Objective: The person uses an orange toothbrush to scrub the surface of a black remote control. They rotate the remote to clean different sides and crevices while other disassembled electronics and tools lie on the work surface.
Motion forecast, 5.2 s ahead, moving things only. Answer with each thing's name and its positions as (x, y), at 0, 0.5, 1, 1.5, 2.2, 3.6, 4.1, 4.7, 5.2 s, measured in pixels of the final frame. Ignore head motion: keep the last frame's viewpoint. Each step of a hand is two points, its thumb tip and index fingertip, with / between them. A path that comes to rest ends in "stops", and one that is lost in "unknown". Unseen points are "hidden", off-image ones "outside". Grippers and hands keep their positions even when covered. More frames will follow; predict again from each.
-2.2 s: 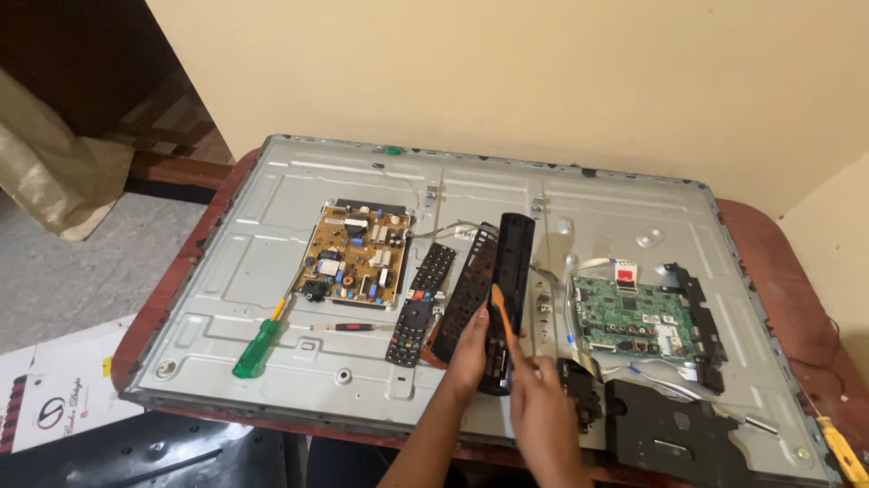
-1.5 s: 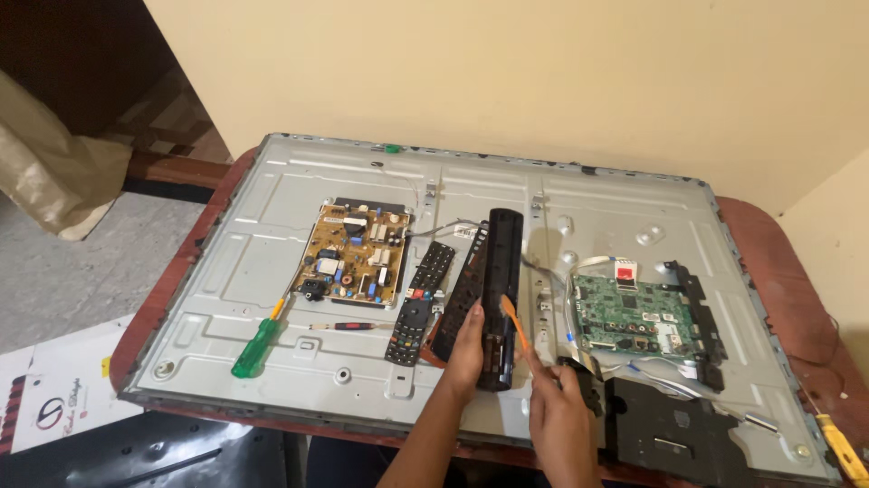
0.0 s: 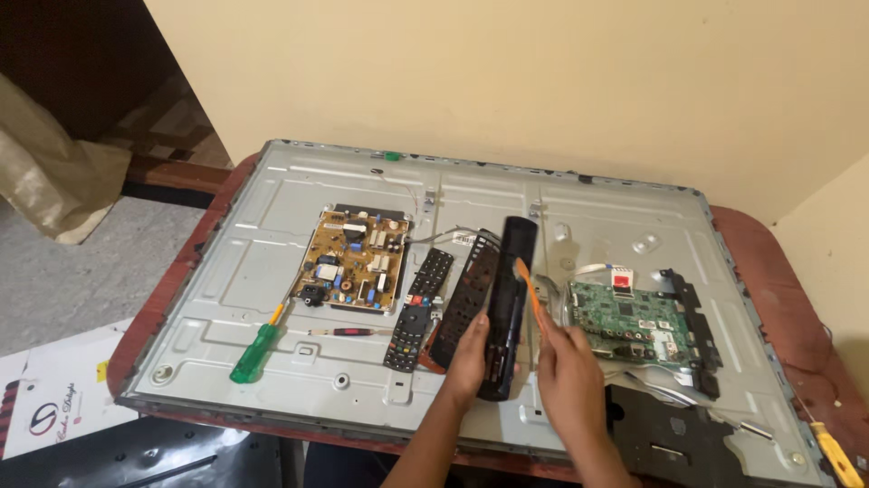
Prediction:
orange toothbrush: (535, 302) (527, 296) (536, 292) (542, 292) (542, 271) (549, 290) (549, 276) stops
right hand: (547, 347)/(546, 308) (541, 329)/(535, 296) (553, 327)/(542, 300) (559, 312)/(547, 294) (551, 295)/(550, 275) (560, 331)/(553, 300) (560, 315)/(552, 281) (559, 319)/(557, 285) (559, 321)/(556, 289)

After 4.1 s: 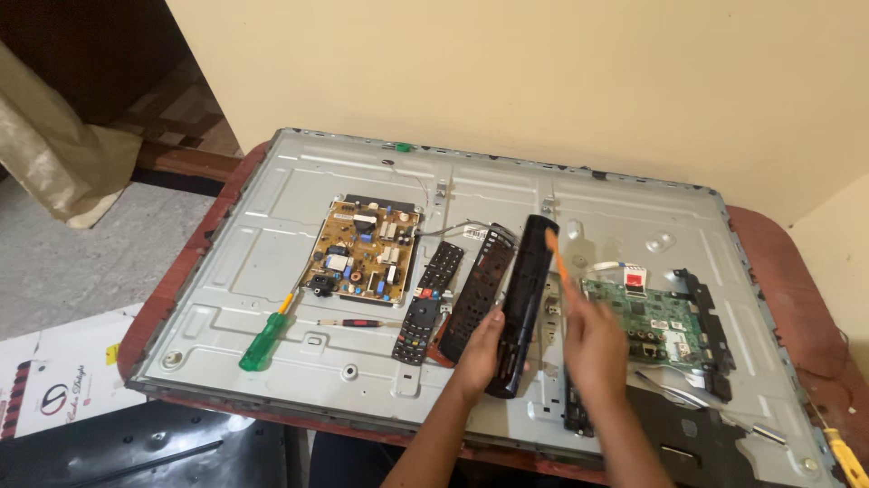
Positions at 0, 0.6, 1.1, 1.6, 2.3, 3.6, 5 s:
black remote control back shell: (523, 306) (524, 306) (522, 306) (517, 305) (522, 304) (514, 306) (505, 299)
orange toothbrush: (562, 272) (565, 277) (561, 279) (553, 291) (550, 314) (541, 342) (532, 366)
left hand: (497, 311)/(518, 307) (498, 310)/(514, 298) (499, 311)/(514, 298) (493, 309)/(512, 298) (497, 311)/(512, 300) (493, 313)/(508, 297) (482, 308)/(502, 297)
right hand: (572, 312)/(564, 278) (571, 316)/(570, 282) (571, 318)/(569, 286) (564, 330)/(557, 297) (554, 354)/(552, 320) (563, 388)/(550, 353) (547, 414)/(541, 375)

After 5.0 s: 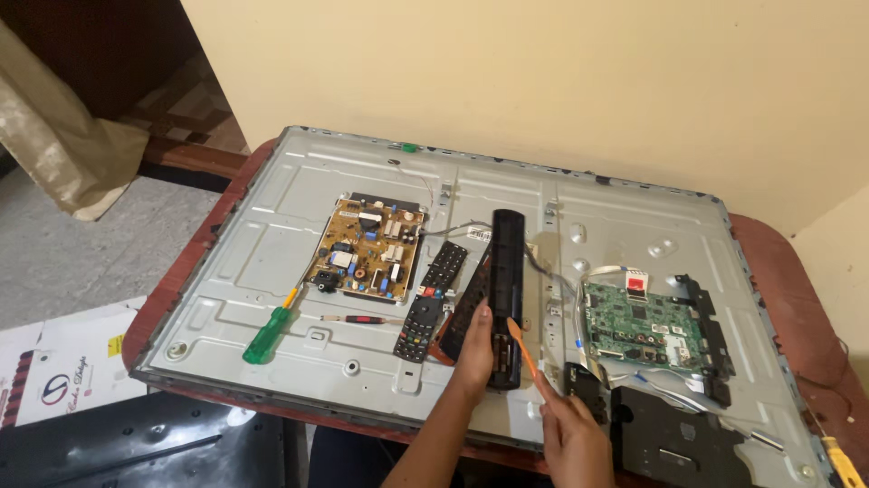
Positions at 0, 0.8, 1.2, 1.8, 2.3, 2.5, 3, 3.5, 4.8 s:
orange toothbrush: (532, 366) (534, 403) (536, 383) (538, 397) (537, 404) (552, 400) (546, 400) (517, 375) (517, 362)
right hand: (546, 414)/(541, 375) (556, 456)/(543, 412) (554, 432)/(545, 393) (568, 449)/(552, 408) (582, 443)/(548, 403) (592, 427)/(572, 403) (590, 431)/(567, 406) (520, 420)/(521, 375) (528, 415)/(523, 367)

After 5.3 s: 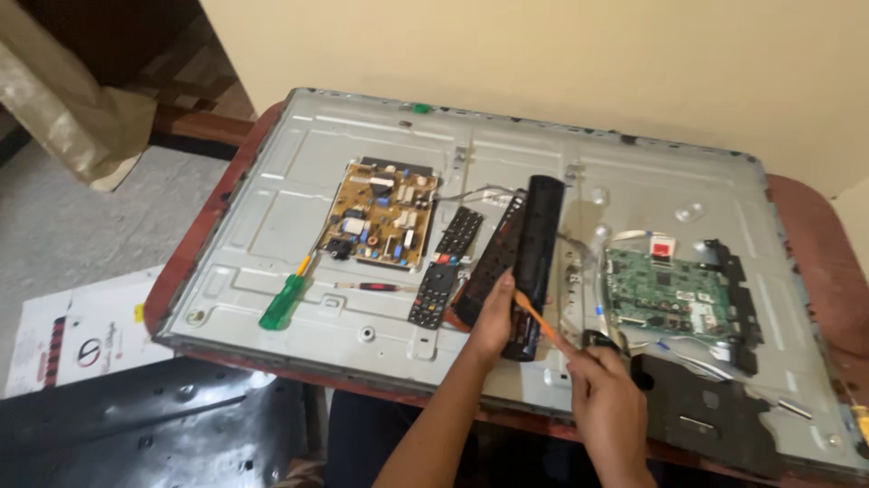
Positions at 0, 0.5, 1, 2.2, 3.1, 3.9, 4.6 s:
orange toothbrush: (550, 331) (554, 326) (552, 323) (555, 323) (554, 340) (555, 292) (528, 317)
right hand: (576, 369)/(570, 358) (583, 363)/(575, 355) (583, 360)/(570, 333) (574, 355)/(568, 326) (589, 378)/(567, 342) (581, 328)/(568, 299) (529, 361)/(536, 323)

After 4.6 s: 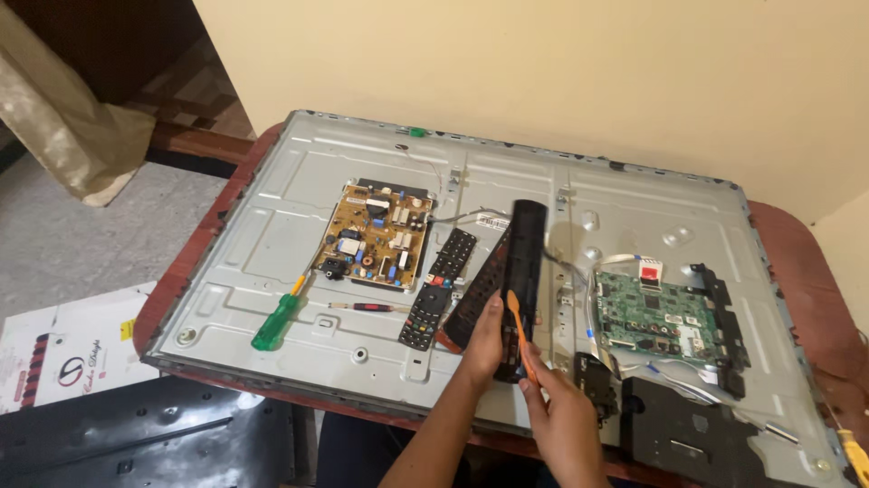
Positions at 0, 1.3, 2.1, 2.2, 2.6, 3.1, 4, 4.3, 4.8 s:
orange toothbrush: (523, 339) (528, 343) (541, 336) (539, 338) (536, 332) (538, 339) (535, 354) (538, 339) (539, 336)
right hand: (524, 383)/(530, 345) (539, 390)/(534, 349) (558, 378)/(550, 341) (556, 380)/(548, 344) (554, 372)/(545, 336) (556, 378)/(545, 347) (550, 369)/(535, 354) (562, 377)/(550, 349) (554, 374)/(549, 347)

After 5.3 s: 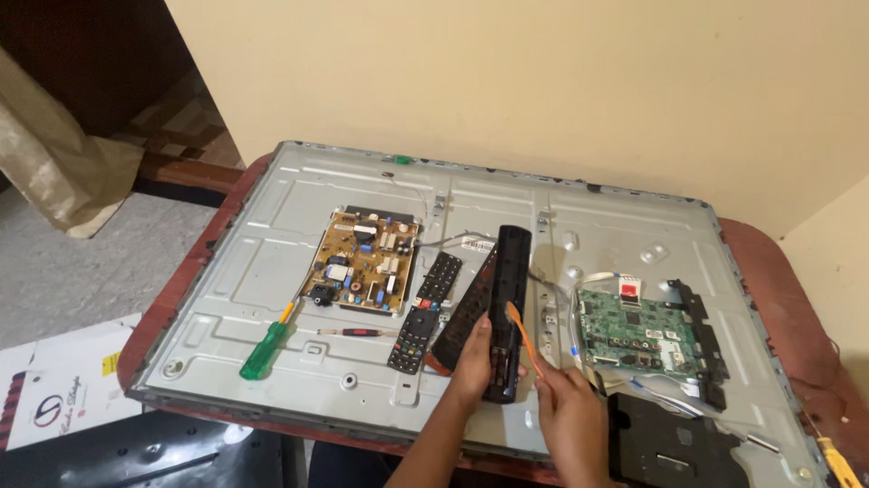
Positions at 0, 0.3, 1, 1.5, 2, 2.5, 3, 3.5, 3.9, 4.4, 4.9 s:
orange toothbrush: (530, 348) (529, 360) (526, 345) (523, 345) (544, 361) (522, 392) (522, 392) (522, 392) (522, 392) hidden hidden
thin tool with red and black grip: (358, 332) (358, 332) (358, 332) (358, 332) (358, 332) (344, 343) (370, 313) (586, 319) (542, 355) (532, 357) (523, 364)
right hand: (540, 382)/(538, 353) (538, 398)/(533, 367) (543, 383)/(533, 355) (540, 382)/(530, 356) (549, 381)/(553, 353) (362, 346)/(353, 337) (361, 331)/(364, 317) (585, 308)/(592, 308) (524, 347)/(528, 327) (518, 346)/(522, 329) (504, 352)/(514, 331)

